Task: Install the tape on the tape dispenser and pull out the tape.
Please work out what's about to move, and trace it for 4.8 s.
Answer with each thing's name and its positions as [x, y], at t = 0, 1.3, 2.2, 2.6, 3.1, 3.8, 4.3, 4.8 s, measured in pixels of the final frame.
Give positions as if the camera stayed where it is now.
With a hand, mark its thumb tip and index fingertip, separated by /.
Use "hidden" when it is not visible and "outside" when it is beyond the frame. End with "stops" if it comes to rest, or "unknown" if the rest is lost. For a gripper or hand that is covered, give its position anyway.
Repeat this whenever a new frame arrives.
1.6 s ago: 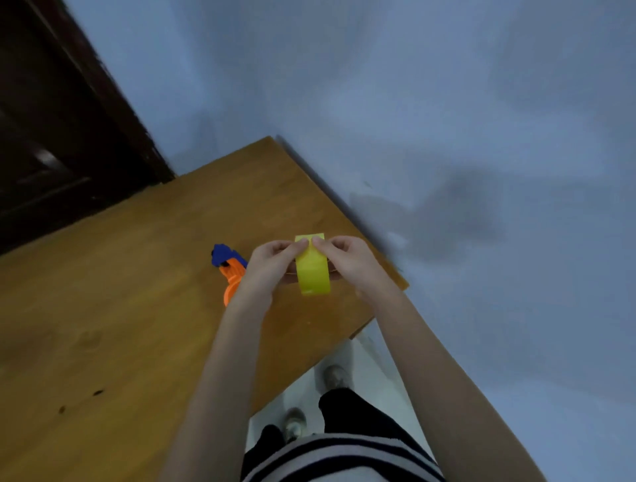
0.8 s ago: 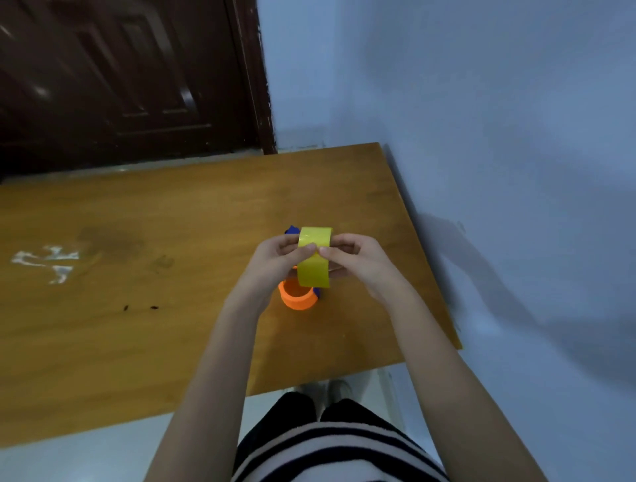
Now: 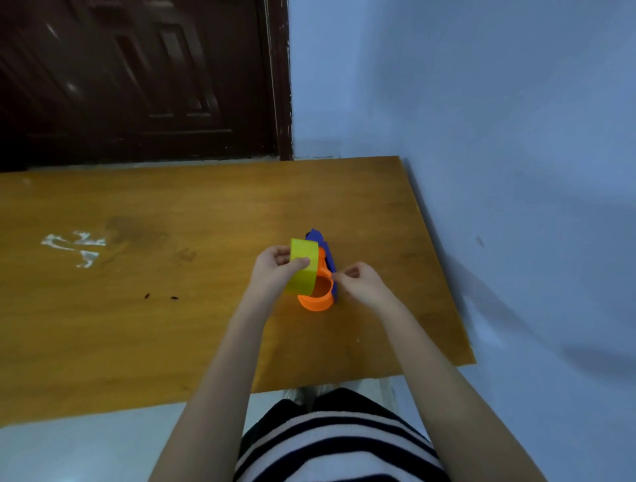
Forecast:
yellow tape roll: [303, 266] [296, 297] [313, 267] [322, 278] [323, 285] [321, 292] [319, 294] [318, 288]
left hand: [308, 257]/[294, 249] [313, 288]/[295, 282] [308, 283]/[317, 261] [317, 294]/[328, 271] [304, 320]/[318, 295] [299, 324]/[309, 301] [296, 327]/[304, 300] [300, 312]/[297, 280]
right hand: [331, 273]/[341, 274] [353, 279]/[358, 273] [317, 254]/[328, 254] [329, 266]/[340, 270] [331, 283]/[342, 283] [325, 300]/[340, 295] [331, 267]/[343, 252] [327, 286]/[341, 274]

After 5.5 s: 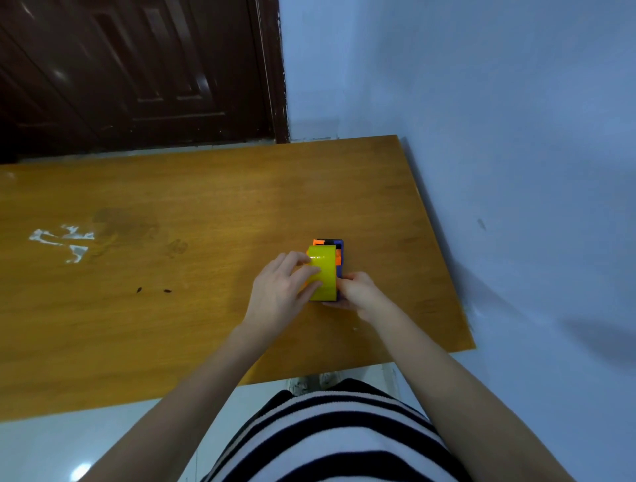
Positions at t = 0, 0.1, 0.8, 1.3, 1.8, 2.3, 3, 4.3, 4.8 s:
yellow tape roll: [322, 273] [324, 274] [329, 290] [331, 285] [331, 288] [333, 310] [341, 299] [335, 296] [332, 293]
orange and blue tape dispenser: [333, 257] [334, 257] [328, 263] [329, 255] [327, 257] [325, 287] [319, 285] [321, 306] [317, 303]
left hand: [316, 283]/[312, 272] [319, 284]/[313, 277] [324, 303]/[322, 300] [329, 312]/[321, 316] [334, 288]/[329, 285] [321, 254]/[318, 242] [292, 246]/[294, 253] [278, 240]/[310, 261] [297, 253]/[301, 262]
right hand: [321, 281]/[323, 282] [322, 281]/[323, 282] [330, 290]/[334, 291] [338, 286]/[340, 281] [335, 318]/[334, 291] [326, 321]/[323, 318] [323, 311]/[345, 282] [320, 277]/[334, 286] [314, 276]/[332, 296]

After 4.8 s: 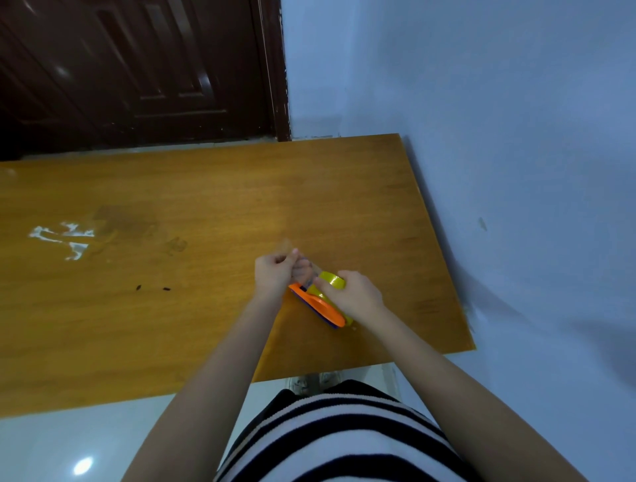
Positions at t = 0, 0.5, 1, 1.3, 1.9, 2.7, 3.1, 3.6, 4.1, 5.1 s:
yellow tape roll: [331, 292] [331, 294] [326, 293] [326, 296] [325, 303] [325, 307] stops
orange and blue tape dispenser: [315, 303] [315, 297] [306, 294] [297, 290] [297, 301] [294, 301] stops
left hand: [296, 252]/[300, 261] [295, 256]/[295, 264] [283, 259]/[283, 268] [255, 251]/[258, 260] [256, 271]/[255, 276] [255, 265]/[254, 274] [262, 261]/[261, 270] [257, 255]/[261, 259] [256, 268]/[254, 268] [262, 259]/[261, 256]
right hand: [313, 276]/[331, 295] [316, 280]/[326, 296] [310, 284]/[319, 298] [315, 289]/[328, 301] [313, 287]/[318, 295] [284, 284]/[294, 275] [282, 279]/[297, 282] [274, 287]/[299, 285] [273, 284]/[296, 281] [284, 282]/[297, 279]

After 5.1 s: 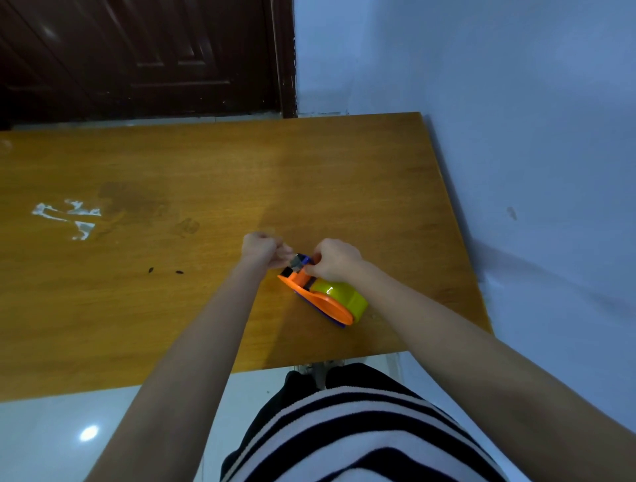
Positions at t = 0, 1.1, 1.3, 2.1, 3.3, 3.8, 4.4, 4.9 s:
yellow tape roll: [341, 297] [341, 302] [341, 303] [346, 305] [344, 306] [345, 305] [346, 309] [343, 310]
left hand: [279, 243]/[276, 240] [282, 244]/[268, 260] [284, 245]/[271, 260] [276, 250]/[270, 261] [272, 249]/[270, 260] [275, 247]/[263, 254] [277, 255]/[269, 260] [275, 254]/[272, 272]
right hand: [303, 268]/[316, 265] [297, 271]/[314, 269] [296, 276]/[314, 267] [294, 287]/[311, 260] [309, 266]/[310, 268] [308, 265]/[311, 271] [297, 288]/[311, 274] [295, 291]/[310, 271]

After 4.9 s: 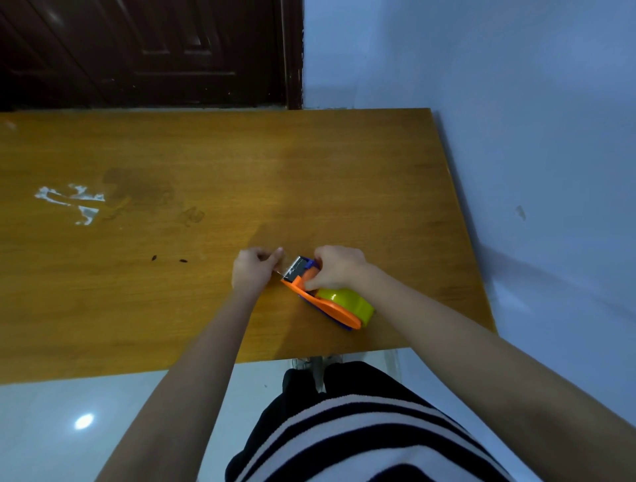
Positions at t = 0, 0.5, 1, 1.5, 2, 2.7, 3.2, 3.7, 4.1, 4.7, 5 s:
yellow tape roll: [348, 304] [334, 297] [337, 292] [350, 277] [374, 254] [396, 210] hidden hidden hidden hidden hidden
orange and blue tape dispenser: [314, 289] [309, 285] [315, 283] [320, 266] [338, 241] [358, 211] [357, 226] [348, 228] [328, 239] stops
left hand: [280, 246]/[277, 264] [286, 244]/[277, 263] [287, 237]/[282, 254] [271, 211]/[264, 218] [314, 224]/[329, 230] [323, 201]/[346, 208] [338, 197]/[367, 218] [316, 158]/[323, 158] [311, 133]/[300, 146] [313, 151]/[307, 147] [310, 137]/[308, 134]
right hand: [300, 283]/[315, 264] [301, 298]/[319, 264] [320, 299]/[340, 279] [334, 283]/[350, 255] [357, 261]/[374, 229] [350, 241]/[357, 220] [351, 236]/[364, 241] [344, 232]/[361, 242] [329, 240]/[340, 246] [334, 238]/[341, 246] [334, 236]/[341, 245]

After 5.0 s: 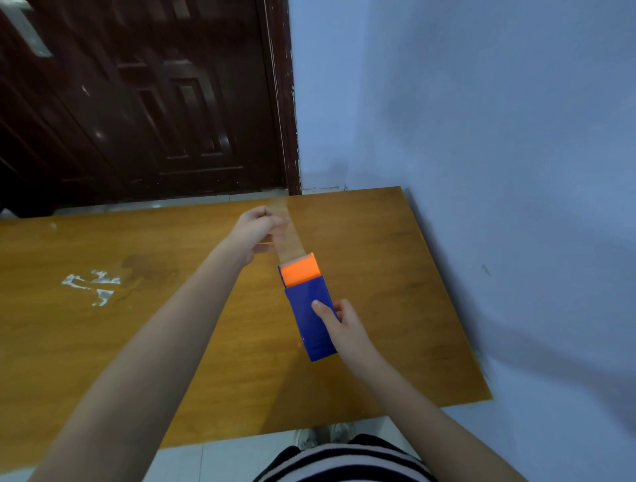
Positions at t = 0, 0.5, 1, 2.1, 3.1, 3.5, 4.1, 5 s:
yellow tape roll: hidden [329, 358] [325, 357] [331, 348] [338, 311] [339, 295] [328, 297] [364, 283]
orange and blue tape dispenser: [309, 303] [320, 304] [311, 304] [322, 297] [341, 262] [360, 255] [349, 265] [370, 256]
clear tape strip: hidden hidden hidden [308, 200] [341, 252] [361, 246] [347, 253] hidden
left hand: [288, 221]/[287, 218] [306, 223]/[304, 216] [283, 217]/[284, 226] [317, 171]/[316, 183] [333, 301]/[337, 260] [344, 299]/[328, 262] [353, 289]/[334, 271] [339, 274]/[357, 277]
right hand: [309, 301]/[318, 310] [317, 308]/[323, 311] [309, 303]/[301, 320] [321, 289]/[309, 309] [343, 257]/[325, 253] [353, 252]/[336, 250] [342, 257]/[323, 255] [355, 283]/[348, 279]

